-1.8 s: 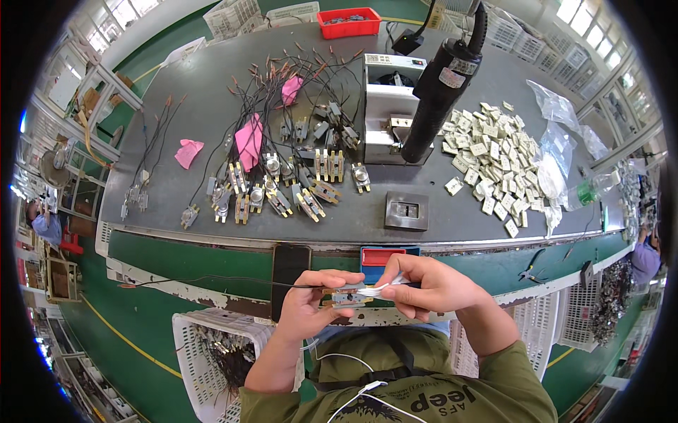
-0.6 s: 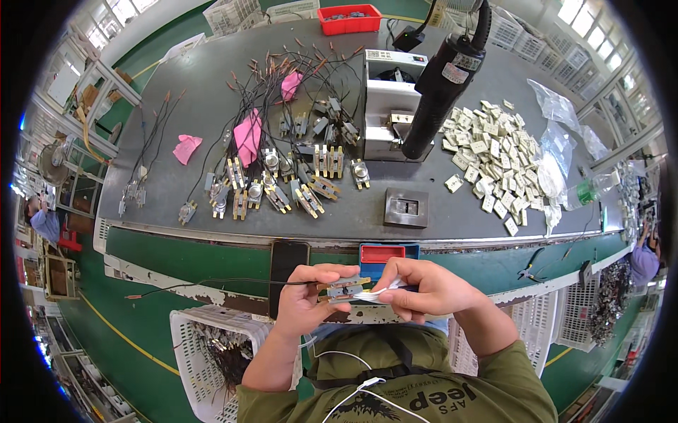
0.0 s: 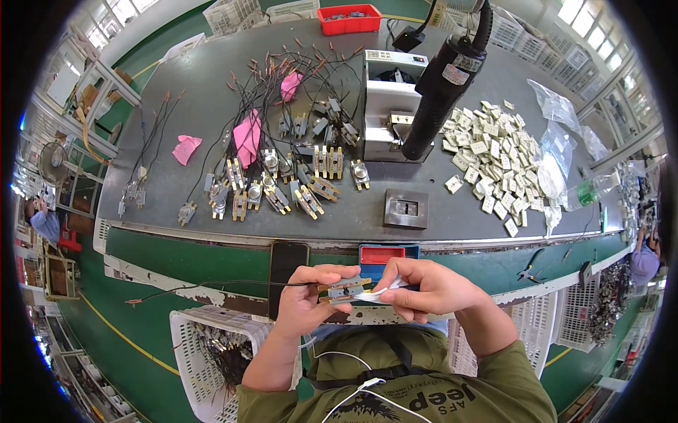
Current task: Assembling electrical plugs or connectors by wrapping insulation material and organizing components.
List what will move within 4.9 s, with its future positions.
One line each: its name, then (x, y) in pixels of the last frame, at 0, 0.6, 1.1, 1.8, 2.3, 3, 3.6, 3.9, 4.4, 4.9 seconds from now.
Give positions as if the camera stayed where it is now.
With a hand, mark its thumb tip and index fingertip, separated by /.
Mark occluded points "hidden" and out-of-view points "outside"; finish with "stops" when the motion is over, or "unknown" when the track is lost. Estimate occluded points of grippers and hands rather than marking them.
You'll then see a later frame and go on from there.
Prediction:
white cloth: (378, 293) (379, 291) (379, 291) (378, 297) (408, 267) (375, 273) (382, 264) (387, 268) (389, 271) (394, 270)
small blue-handled screwdriver: (410, 288) (409, 285) (409, 286) (407, 291) (427, 266) (400, 279) (401, 275) (404, 275) (408, 276) (414, 272)
right hand: (384, 297)/(384, 296) (385, 294)/(384, 293) (384, 296)/(385, 295) (385, 298)/(384, 298) (417, 267)/(420, 266) (383, 288)/(382, 270) (383, 281)/(386, 236) (385, 282)/(390, 225) (388, 291)/(383, 231) (390, 301)/(391, 220)

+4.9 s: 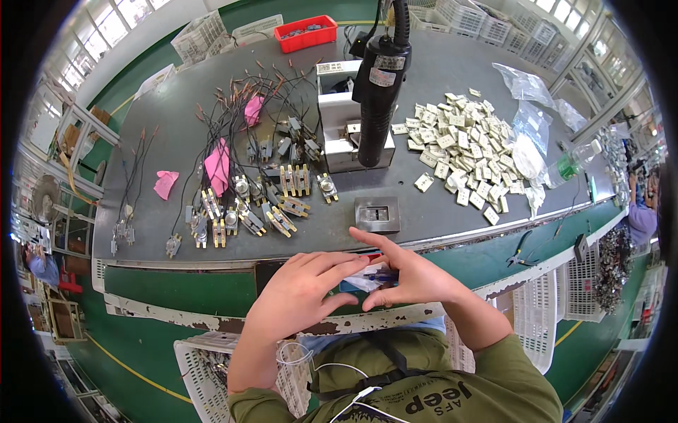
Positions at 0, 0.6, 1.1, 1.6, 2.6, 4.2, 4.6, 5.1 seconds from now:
white cloth: (366, 278) (364, 275) (365, 277) (367, 257) (365, 269) (357, 267) stops
small blue-handled screwdriver: (386, 277) (388, 264) (389, 264) (396, 254) (391, 264) (402, 257) (404, 252) (401, 248)
left hand: (354, 295)/(363, 264) (349, 282)/(356, 272) (353, 279)/(352, 271) (364, 279)/(366, 262) (351, 276)/(358, 262) (331, 262)/(339, 255) (319, 259)/(327, 252) (345, 262)/(348, 250)
right hand: (366, 308)/(357, 230) (371, 269)/(361, 256) (368, 273)/(361, 266) (373, 256)/(366, 250) (373, 274)/(374, 266) (379, 261)/(381, 258) (381, 254)/(385, 250) (379, 255)/(377, 248)

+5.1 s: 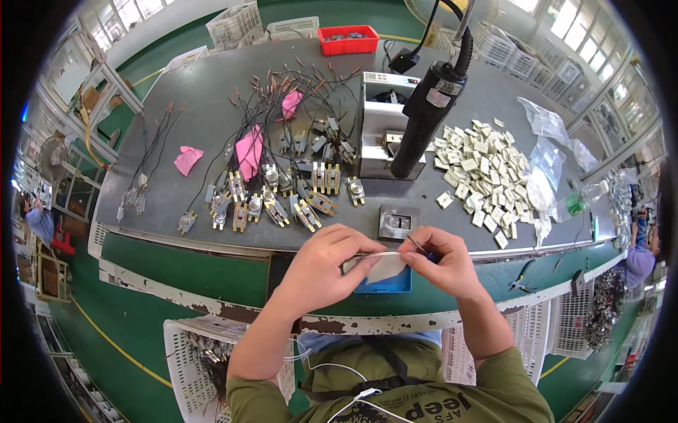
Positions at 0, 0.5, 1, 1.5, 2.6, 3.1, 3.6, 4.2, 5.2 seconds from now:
white cloth: (379, 264) (369, 252) (362, 247) (339, 242) (362, 232) (374, 223) (369, 224) (352, 234) (348, 227)
small blue-handled screwdriver: (427, 254) (427, 242) (418, 238) (418, 240) (401, 233) (429, 219) (430, 206) (404, 222) (343, 249)
left hand: (372, 260)/(378, 250) (354, 240)/(353, 235) (357, 227)/(352, 221) (347, 224)/(345, 217) (359, 220)/(360, 209) (348, 223)/(344, 215) (330, 192)/(333, 197) (355, 212)/(350, 203) (349, 206)/(348, 200)
right hand: (406, 258)/(404, 252) (409, 247)/(403, 233) (397, 239)/(390, 226) (386, 243)/(389, 203) (367, 240)/(370, 206) (404, 212)/(397, 207) (418, 212)/(407, 211) (399, 224)/(389, 222) (347, 256)/(323, 249)

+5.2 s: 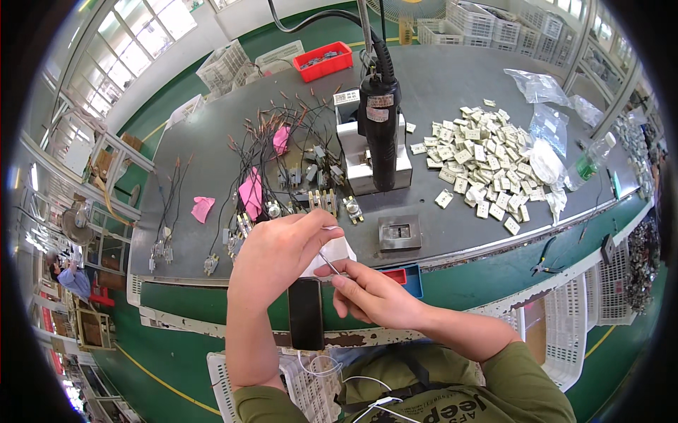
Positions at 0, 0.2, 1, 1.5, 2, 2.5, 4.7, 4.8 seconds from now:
white cloth: (334, 252) (342, 247) (356, 267) (363, 286) (359, 268) (369, 283) (398, 278) (392, 277)
small blue-handled screwdriver: (336, 272) (340, 268) (358, 292) (370, 309) (369, 290) (395, 297) (415, 273) (418, 272)
grey connector with brass contacts and black wire: hidden hidden (294, 244) (294, 244) (294, 244) (294, 244) (317, 317) (325, 314)
left hand: (329, 234)/(327, 228) (332, 247)/(332, 237) (339, 266)/(337, 261) (354, 281)/(349, 275) (354, 267)/(345, 258) (363, 298)/(358, 281) (345, 335)/(325, 310) (353, 334)/(333, 309)
right hand: (338, 278)/(319, 274) (342, 274)/(322, 268) (353, 285)/(341, 279) (377, 287)/(362, 244) (371, 274)/(363, 258) (378, 276)/(376, 275) (408, 276)/(408, 273) (407, 279)/(405, 274)

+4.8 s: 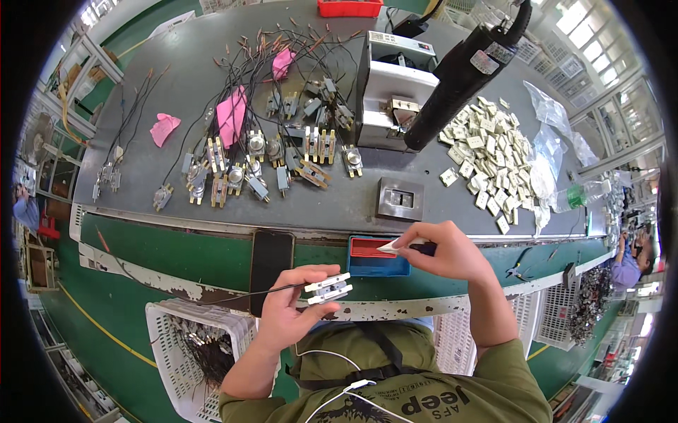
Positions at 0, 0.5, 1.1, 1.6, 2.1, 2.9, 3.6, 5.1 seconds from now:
white cloth: (389, 247) (373, 279) (372, 284) (371, 281) (371, 282) (372, 279) (373, 276) (375, 289)
small blue-handled screwdriver: (421, 249) (410, 281) (408, 287) (409, 283) (408, 286) (410, 281) (412, 279) (413, 290)
grey connector with brass contacts and black wire: (327, 289) (358, 298) (357, 302) (351, 302) hidden hidden (352, 298) (353, 297)
left hand: (338, 310)/(319, 276) (353, 316)/(340, 283) stops
right hand: (407, 253)/(404, 247) (389, 289)/(383, 283) (388, 296)/(380, 291) (386, 295)/(378, 290) (387, 295)/(377, 291) (388, 292)/(379, 287) (391, 291)/(380, 286) (392, 299)/(384, 295)

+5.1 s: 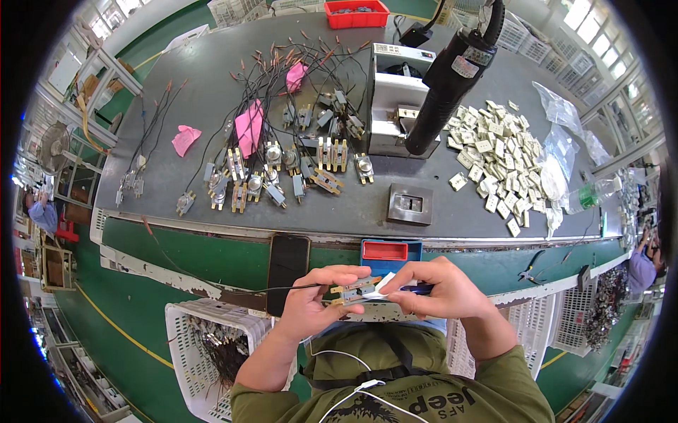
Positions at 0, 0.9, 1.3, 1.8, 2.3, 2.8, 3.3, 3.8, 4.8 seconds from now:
white cloth: (380, 288) (381, 290) (380, 288) (379, 287) (380, 287) (380, 288) (387, 289) (417, 255) (394, 262)
small blue-handled screwdriver: (416, 289) (417, 290) (417, 287) (416, 286) (418, 285) (419, 287) (424, 284) (437, 255) (409, 274)
right hand: (396, 298)/(389, 294) (397, 300)/(387, 295) (398, 298)/(387, 292) (395, 295)/(384, 291) (396, 297)/(388, 294) (397, 297)/(389, 295) (406, 291)/(403, 289) (425, 255)/(423, 254) (383, 293)/(398, 224)

